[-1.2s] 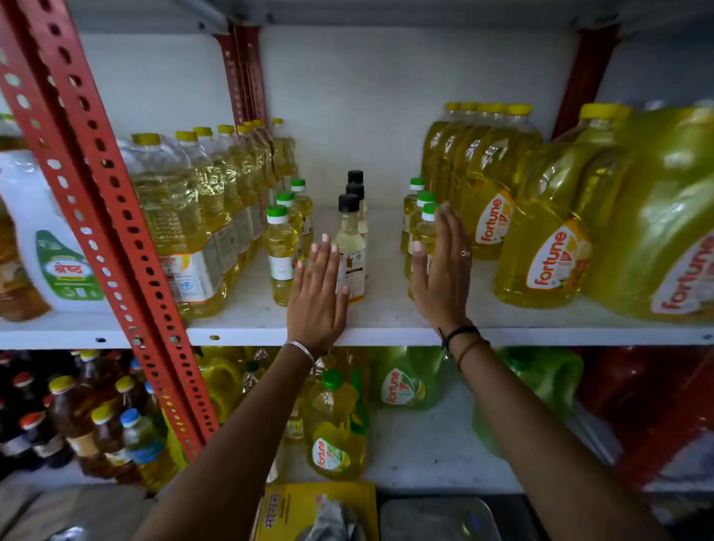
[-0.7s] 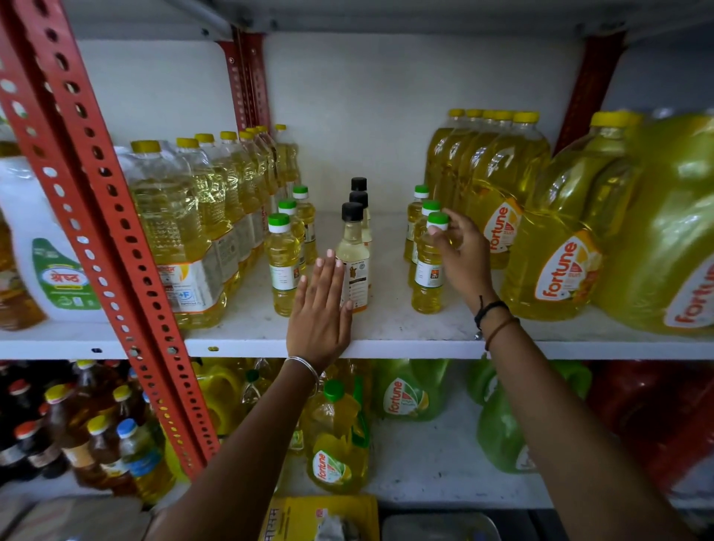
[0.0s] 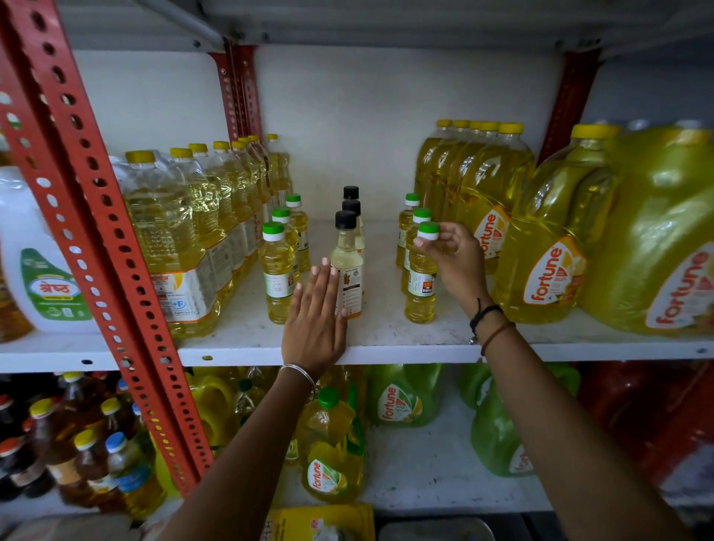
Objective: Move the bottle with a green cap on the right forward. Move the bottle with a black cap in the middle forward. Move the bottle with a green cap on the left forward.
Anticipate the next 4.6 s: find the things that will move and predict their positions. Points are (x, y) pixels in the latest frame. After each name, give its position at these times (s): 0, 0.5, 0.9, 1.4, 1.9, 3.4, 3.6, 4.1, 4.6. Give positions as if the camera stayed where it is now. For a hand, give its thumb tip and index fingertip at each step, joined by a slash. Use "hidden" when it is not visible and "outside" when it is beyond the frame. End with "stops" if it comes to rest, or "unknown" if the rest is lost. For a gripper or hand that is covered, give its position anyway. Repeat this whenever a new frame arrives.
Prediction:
small oil bottle with green cap: (422, 276) (426, 281) (436, 292) stops
small bottle with black cap: (347, 269) (347, 269) (347, 269) (347, 269) (347, 269) (348, 279) (348, 285) stops
left hand: (341, 304)/(329, 266) (342, 305)/(329, 266) (342, 304)/(330, 267) (335, 302)/(320, 264) (294, 306)/(280, 267) (292, 308)/(280, 269) (292, 308)/(280, 269) (292, 308)/(280, 270) (225, 297)/(207, 254)
right hand: (415, 239)/(430, 227) (426, 244)/(431, 238) (436, 252)/(439, 244) (439, 252)/(455, 238) (359, 241)/(372, 227) (346, 238)/(353, 222) (346, 242)/(354, 225) (347, 248)/(355, 230) (288, 250)/(299, 223)

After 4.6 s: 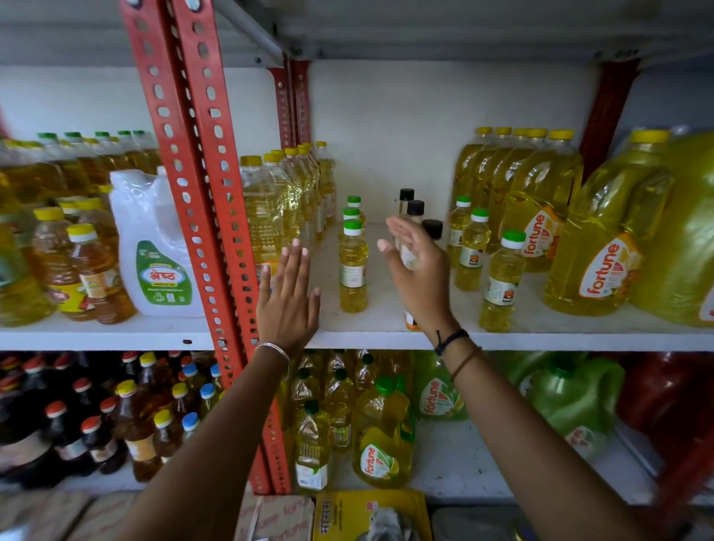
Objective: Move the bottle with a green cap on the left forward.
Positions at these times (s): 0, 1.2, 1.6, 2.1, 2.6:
small oil bottle with green cap: (354, 269) (348, 271) (345, 273) (342, 275) (340, 283)
right hand: (383, 241)/(391, 218) (342, 248)/(350, 240) (343, 251)/(347, 242) (335, 257)/(344, 244) (334, 265)/(342, 248)

